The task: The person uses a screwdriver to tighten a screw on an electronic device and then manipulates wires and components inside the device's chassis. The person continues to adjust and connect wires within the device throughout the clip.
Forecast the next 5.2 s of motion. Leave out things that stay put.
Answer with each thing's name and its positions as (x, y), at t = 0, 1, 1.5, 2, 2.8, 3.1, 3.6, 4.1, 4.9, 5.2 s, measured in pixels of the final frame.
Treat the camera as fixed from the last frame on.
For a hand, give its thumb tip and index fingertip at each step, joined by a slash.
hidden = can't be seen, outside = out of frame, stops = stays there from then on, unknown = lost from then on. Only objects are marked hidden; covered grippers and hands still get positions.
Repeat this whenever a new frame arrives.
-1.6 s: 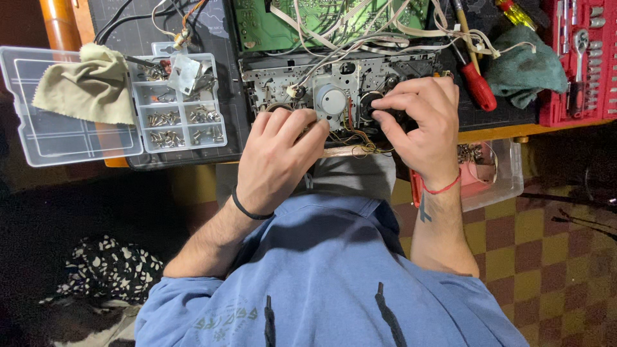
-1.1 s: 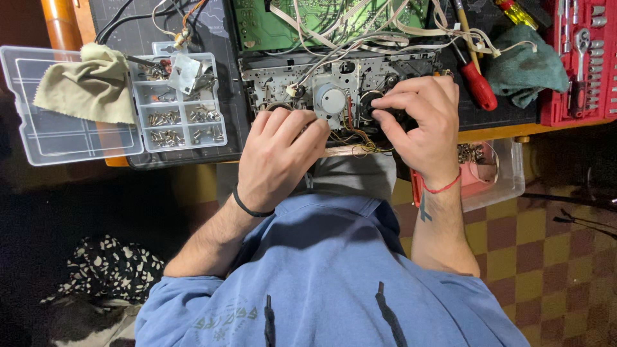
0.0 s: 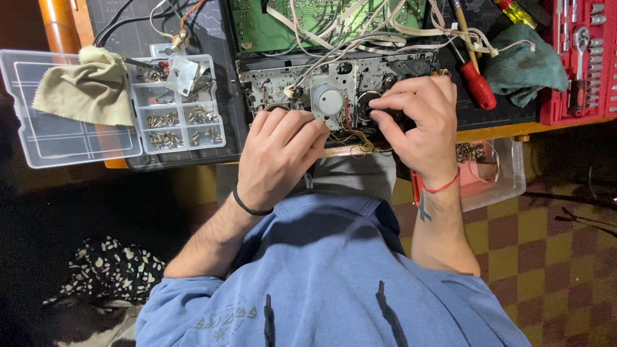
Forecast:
left hand: (320, 126)/(325, 125) (318, 125)/(322, 128) (318, 127)/(321, 130) (319, 126)/(322, 131) (318, 128)/(321, 129) (319, 130)/(322, 130) (315, 129)/(318, 128) (308, 127)/(315, 125) (310, 128)/(316, 126) (305, 124)/(309, 126)
right hand: (370, 108)/(370, 103) (372, 107)/(371, 102) (371, 107)/(371, 102) (372, 107)/(372, 102) (371, 107)/(372, 102) (371, 108)/(372, 103) (363, 110)/(363, 109) (346, 115)/(348, 116) (346, 115)/(347, 113) (347, 114)/(341, 105)

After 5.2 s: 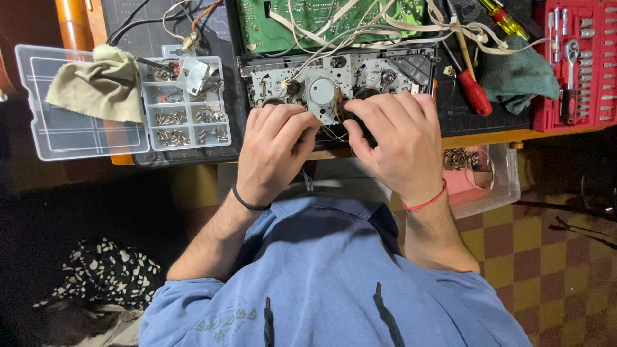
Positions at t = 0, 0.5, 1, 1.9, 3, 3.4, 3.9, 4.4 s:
left hand: (311, 122)/(315, 124) (312, 122)/(316, 125) (314, 122)/(317, 127) (312, 123)/(317, 130) (345, 121)/(346, 112) (342, 121)/(346, 113) (336, 124)/(342, 119) (320, 124)/(331, 122)
right hand: (352, 113)/(347, 104) (356, 113)/(347, 99) (353, 109)/(352, 109) (356, 102)/(359, 105) (358, 103)/(357, 105) (364, 104)/(360, 101) (365, 108)/(362, 104) (361, 107)/(354, 105)

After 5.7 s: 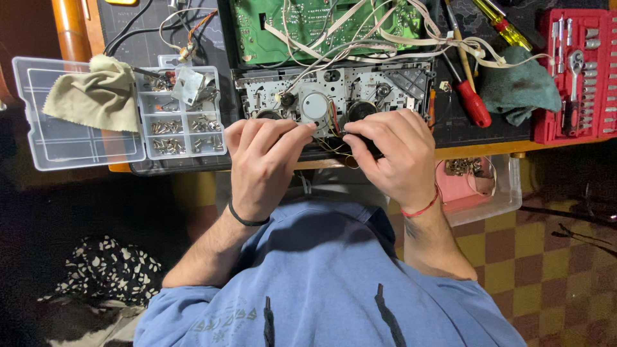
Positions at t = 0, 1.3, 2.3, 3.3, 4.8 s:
left hand: (308, 131)/(313, 128) (306, 130)/(309, 140) (310, 136)/(313, 137) (328, 122)/(331, 131) (346, 130)/(344, 132)
right hand: (350, 128)/(347, 125) (344, 121)/(350, 119) (343, 117)/(357, 111) (349, 115)/(361, 116) (374, 134)/(375, 143)

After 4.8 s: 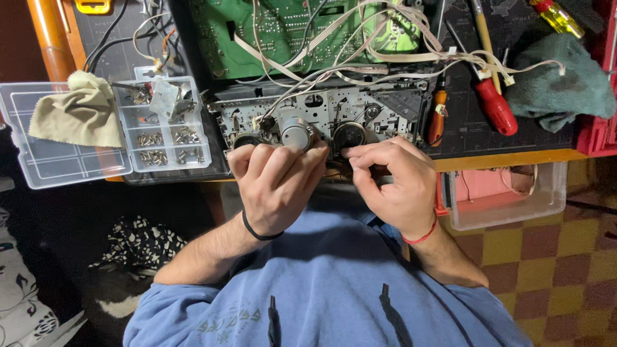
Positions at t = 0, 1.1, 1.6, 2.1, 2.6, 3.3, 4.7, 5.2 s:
left hand: (322, 152)/(320, 153) (322, 151)/(321, 155) (324, 151)/(321, 154) (321, 145)/(321, 148) (314, 145)/(320, 149) (322, 158)/(318, 159) (289, 167)/(315, 165) (282, 169)/(328, 158)
right hand: (357, 153)/(357, 165) (355, 153)/(354, 164) (353, 153)/(354, 165) (353, 155)/(355, 166) (353, 157)/(354, 167) (351, 156)/(353, 165) (346, 155)/(341, 158) (347, 154)/(349, 158)

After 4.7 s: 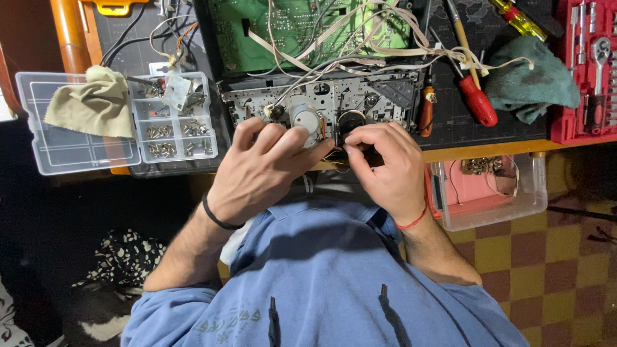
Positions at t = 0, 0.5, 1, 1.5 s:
left hand: (298, 150)/(322, 147) (291, 152)/(334, 139) (266, 155)/(337, 138) (290, 142)/(337, 136)

